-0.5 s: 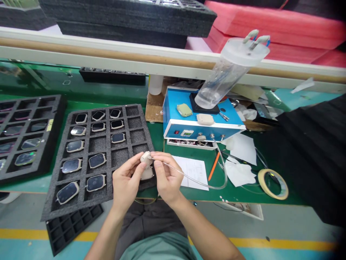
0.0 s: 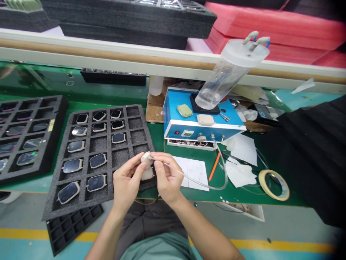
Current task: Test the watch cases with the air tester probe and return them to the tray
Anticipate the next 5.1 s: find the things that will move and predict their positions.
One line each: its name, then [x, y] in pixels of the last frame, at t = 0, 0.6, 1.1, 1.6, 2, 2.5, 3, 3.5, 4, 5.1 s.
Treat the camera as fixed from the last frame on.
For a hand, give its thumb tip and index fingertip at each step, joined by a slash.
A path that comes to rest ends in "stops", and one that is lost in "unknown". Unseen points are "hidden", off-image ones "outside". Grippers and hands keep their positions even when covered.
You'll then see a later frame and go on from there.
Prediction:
air tester probe with clear hose: [200, 183] [199, 184] [199, 184] [199, 184] [199, 184] [199, 184] [200, 190] [208, 186] [206, 192] [194, 187]
beige watch case: [118, 138] [118, 138] [118, 138] [118, 138] [118, 138] [118, 138] [118, 138] [128, 146] [137, 155] [143, 161]
left hand: [148, 162]/[145, 153] [148, 163]/[145, 154] [148, 163]/[145, 154] [149, 162]/[144, 154] [149, 162]/[144, 154] [149, 163]/[144, 154] [144, 159]/[144, 151] [127, 148]/[130, 144] [131, 152]/[134, 145] [143, 164]/[144, 154]
right hand: [157, 162]/[152, 160] [158, 162]/[152, 161] [157, 162]/[152, 161] [157, 162]/[152, 160] [157, 162]/[152, 160] [157, 162]/[152, 161] [160, 164]/[154, 162] [165, 163]/[164, 161] [160, 165]/[156, 161] [156, 165]/[151, 162]

